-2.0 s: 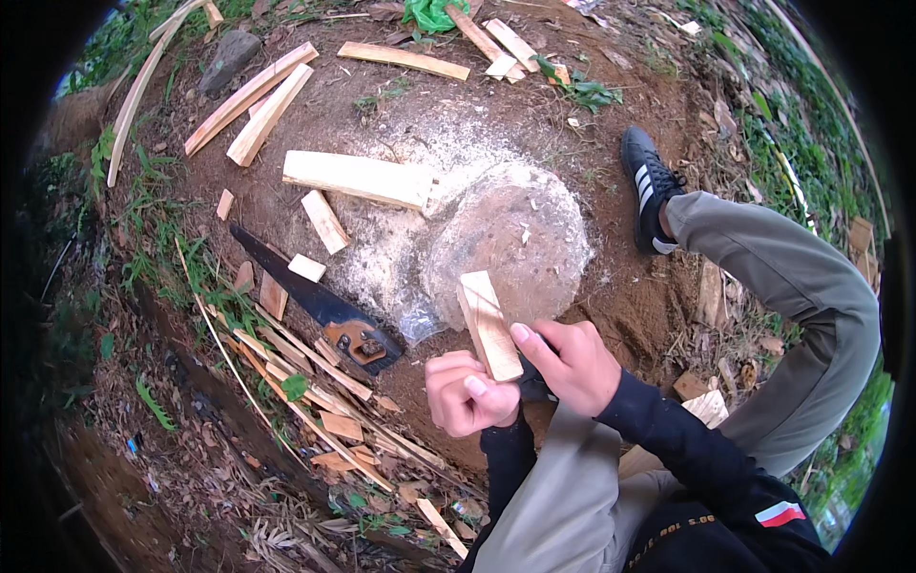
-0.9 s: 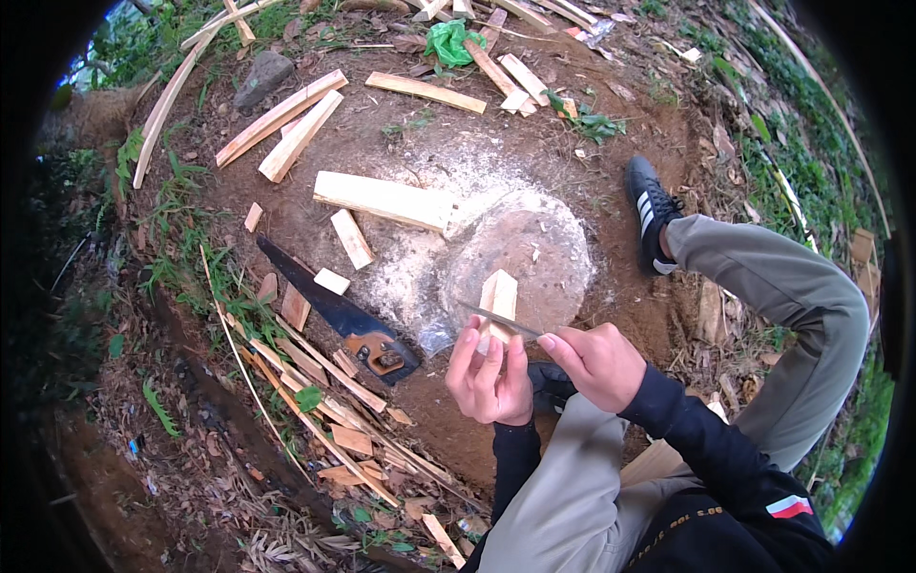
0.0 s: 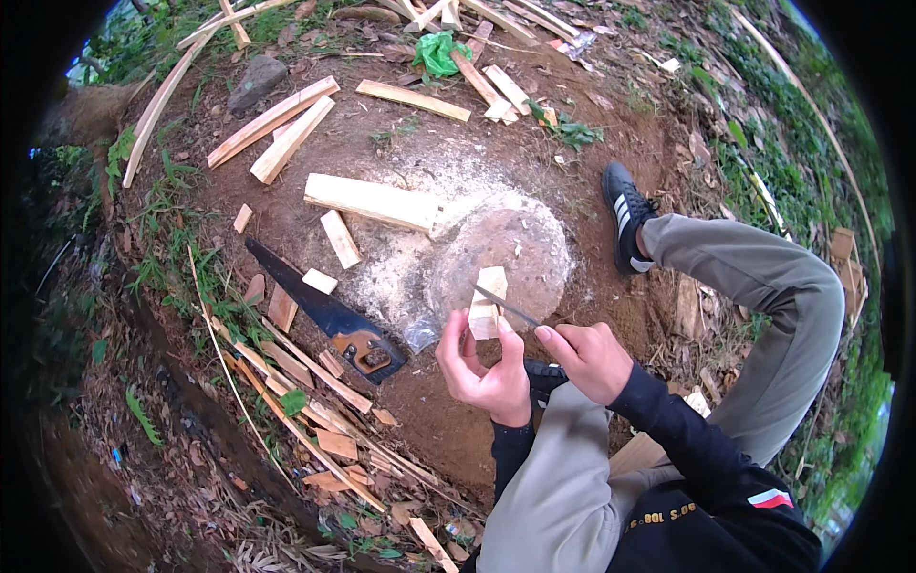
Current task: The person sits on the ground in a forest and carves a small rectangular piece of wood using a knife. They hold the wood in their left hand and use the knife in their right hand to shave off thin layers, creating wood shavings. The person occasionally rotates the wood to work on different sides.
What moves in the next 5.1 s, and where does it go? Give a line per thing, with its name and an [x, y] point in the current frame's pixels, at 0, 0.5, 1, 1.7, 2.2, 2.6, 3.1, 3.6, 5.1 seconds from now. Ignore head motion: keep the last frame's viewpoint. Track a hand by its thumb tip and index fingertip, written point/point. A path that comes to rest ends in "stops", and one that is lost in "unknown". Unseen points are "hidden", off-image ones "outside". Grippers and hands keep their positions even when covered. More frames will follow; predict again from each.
small wood block: [488, 302] [491, 301] [485, 301] [481, 302] [498, 304] [486, 305] [474, 300] [482, 301] [484, 325]
carving knife: [521, 314] [515, 311] [503, 306] [491, 307] [496, 298] [506, 320] [492, 313] [541, 286] [520, 257]
left hand: [497, 320]/[460, 311] [497, 321]/[465, 305] [497, 317]/[464, 304] [484, 318]/[451, 307] [514, 323]/[482, 311] [491, 324]/[460, 311] [478, 318]/[448, 306] [484, 319]/[456, 303] [420, 306]/[438, 286]
right hand: [543, 337]/[561, 352] [540, 331]/[555, 344] [530, 328]/[536, 331] [525, 332]/[511, 323] [523, 324]/[534, 323] [534, 338]/[555, 354] [517, 331]/[541, 342] [561, 308]/[574, 328] [537, 284]/[556, 292]

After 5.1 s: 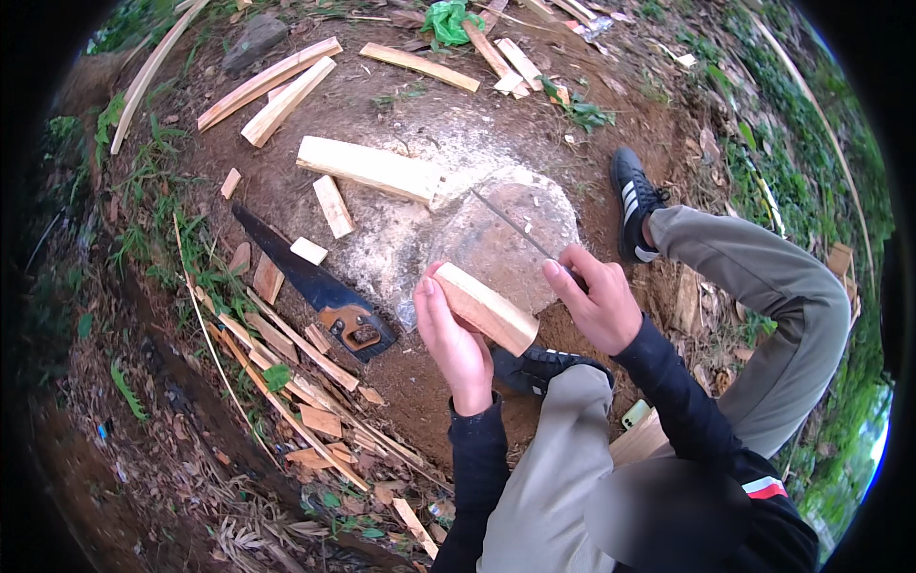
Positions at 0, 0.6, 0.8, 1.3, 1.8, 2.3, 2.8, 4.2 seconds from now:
small wood block: [485, 308] [484, 296] [503, 280] [509, 270] [489, 259] [488, 257] [494, 260] [491, 266]
carving knife: [530, 238] [530, 264] [526, 256] [520, 235] [515, 236] [518, 280] [530, 280] [488, 293]
left hand: [417, 285]/[437, 263] [463, 268]/[446, 244] [474, 278]/[459, 243] [493, 280]/[493, 268] [436, 248]/[456, 266] [441, 248]/[457, 271] [496, 272]/[486, 273] [488, 295]/[477, 295]
right hand: [547, 268]/[565, 278] [520, 331]/[551, 318] [508, 315]/[536, 321] [519, 270]/[517, 294] [520, 265]/[527, 290] [543, 295]/[564, 309] [558, 303]/[569, 316] [518, 313]/[539, 316]

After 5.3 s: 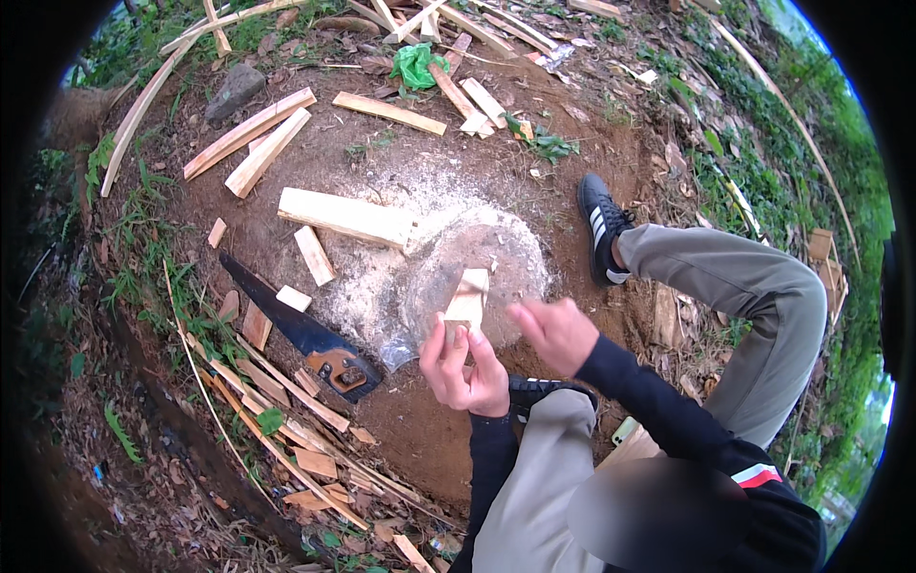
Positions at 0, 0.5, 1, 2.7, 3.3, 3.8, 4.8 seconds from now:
carving knife: [498, 294] [476, 305] [465, 316] [498, 288] [498, 281] [509, 272] [478, 314]
left hand: [464, 331]/[460, 331] [445, 331]/[441, 332] [462, 322]/[454, 324] [457, 332]/[453, 332] [457, 334]/[452, 335] [454, 329]/[429, 318] [480, 329]/[450, 326]
right hand: [514, 315]/[525, 326] [499, 325]/[519, 330] [500, 332]/[515, 340] [515, 308]/[528, 316] [516, 294]/[527, 305] [525, 282]/[536, 310] [506, 326]/[520, 335]

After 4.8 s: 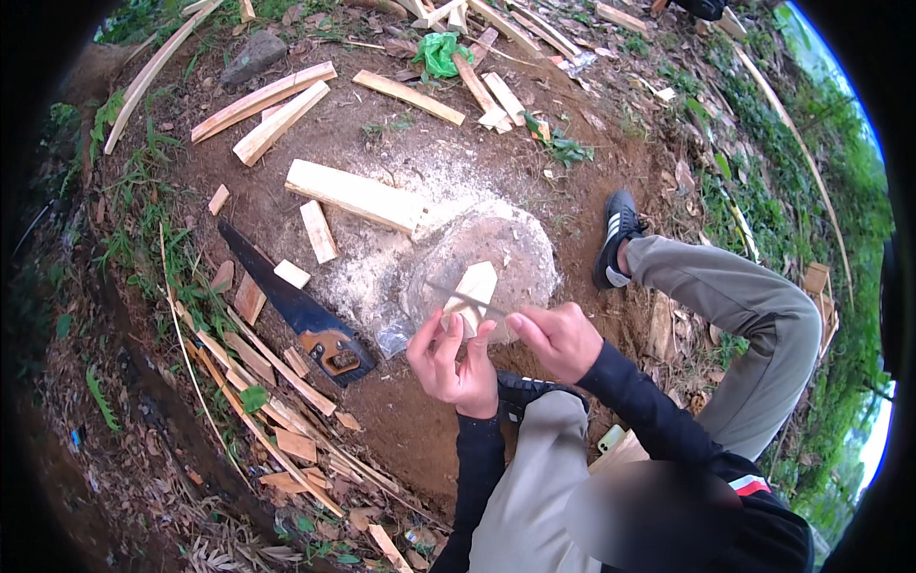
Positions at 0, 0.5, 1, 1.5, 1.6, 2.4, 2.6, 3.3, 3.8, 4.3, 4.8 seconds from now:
carving knife: [487, 307] [487, 310] [492, 309] [487, 304] [498, 287] [488, 293] [486, 309] [486, 286] [483, 315] [478, 325] [482, 302]
left hand: [488, 322]/[459, 316] [482, 325]/[455, 319] [491, 325]/[470, 318] [482, 321]/[467, 317] [478, 324]/[463, 319] [456, 324]/[439, 317] [467, 325]/[453, 318] [480, 326]/[462, 314] [479, 331]/[466, 323] [472, 338]/[457, 327] [475, 332]/[461, 320]
right hand: [515, 321]/[525, 332] [515, 324]/[518, 329] [521, 316]/[527, 323] [517, 312]/[516, 318] [512, 304]/[512, 306] [505, 317]/[513, 327] [510, 320]/[514, 326] [506, 302]/[510, 311] [516, 328]/[517, 331] [507, 339]/[512, 342] [512, 319]/[510, 321]

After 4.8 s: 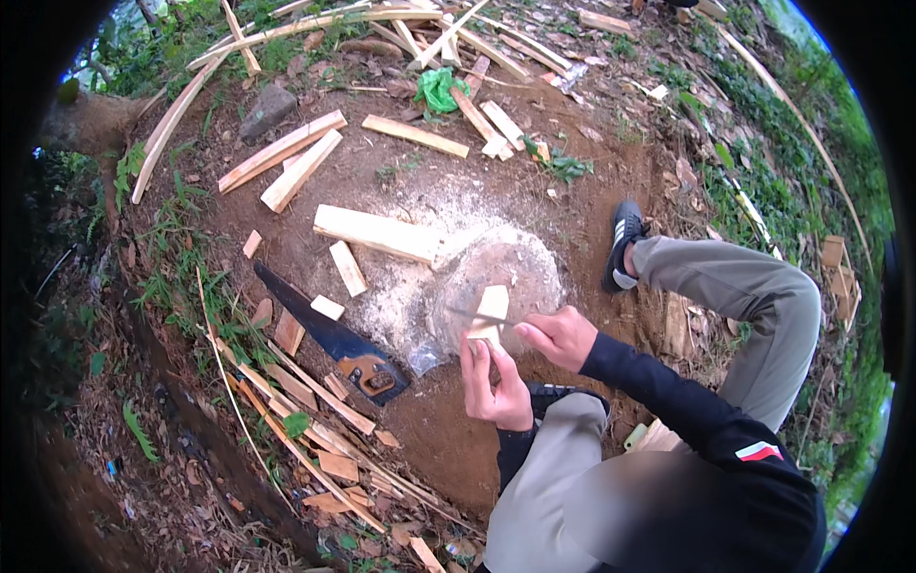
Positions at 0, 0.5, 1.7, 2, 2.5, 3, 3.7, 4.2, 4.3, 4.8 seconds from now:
carving knife: [497, 319] [501, 325] [499, 324] [502, 309] [504, 321] [503, 323] [513, 291] [510, 302] [501, 319] [504, 297]
left hand: [491, 346]/[477, 336] [488, 353]/[474, 345] [486, 356]/[472, 350] [492, 354]/[479, 344] [491, 353]/[476, 346] [486, 355]/[470, 349] [493, 356]/[478, 350] [489, 358]/[473, 352] stops
right hand: [524, 331]/[524, 334] [525, 334]/[525, 338] [519, 339]/[534, 339] [522, 327]/[536, 330] [524, 328]/[541, 335] [524, 331]/[536, 340] [530, 319]/[538, 322] [528, 320]/[539, 325] [526, 325]/[539, 329] [526, 309]/[539, 314]

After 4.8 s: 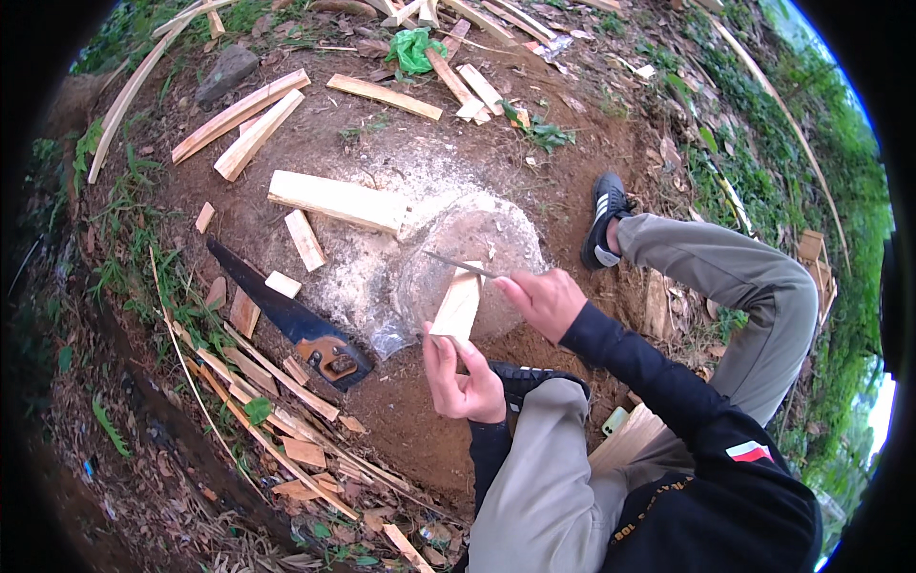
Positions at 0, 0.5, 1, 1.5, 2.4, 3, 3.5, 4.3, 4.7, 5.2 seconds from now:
small wood block: [457, 305] [448, 304] [453, 305] [462, 306] [459, 289] [465, 273] [469, 274] [459, 279] stops
carving knife: [478, 271] [466, 291] [465, 301] [473, 279] [465, 256] [475, 277] [476, 280] [469, 269] [471, 260] [464, 281]
left hand: [455, 343]/[436, 336] [445, 345]/[427, 337] [449, 343]/[427, 342] [452, 328]/[446, 321] [424, 305]/[441, 307] [450, 305]/[470, 325] [473, 298]/[486, 311] [450, 305]/[464, 321] [461, 308]/[472, 322] [450, 310]/[463, 327]
right hand: [504, 285]/[518, 291] [490, 307]/[510, 310] [497, 308]/[517, 311] [498, 297]/[514, 306] [483, 270]/[495, 298] [500, 293]/[518, 306] [505, 290]/[521, 297] [493, 277]/[515, 283] [496, 270]/[519, 276] [491, 288]/[521, 291]

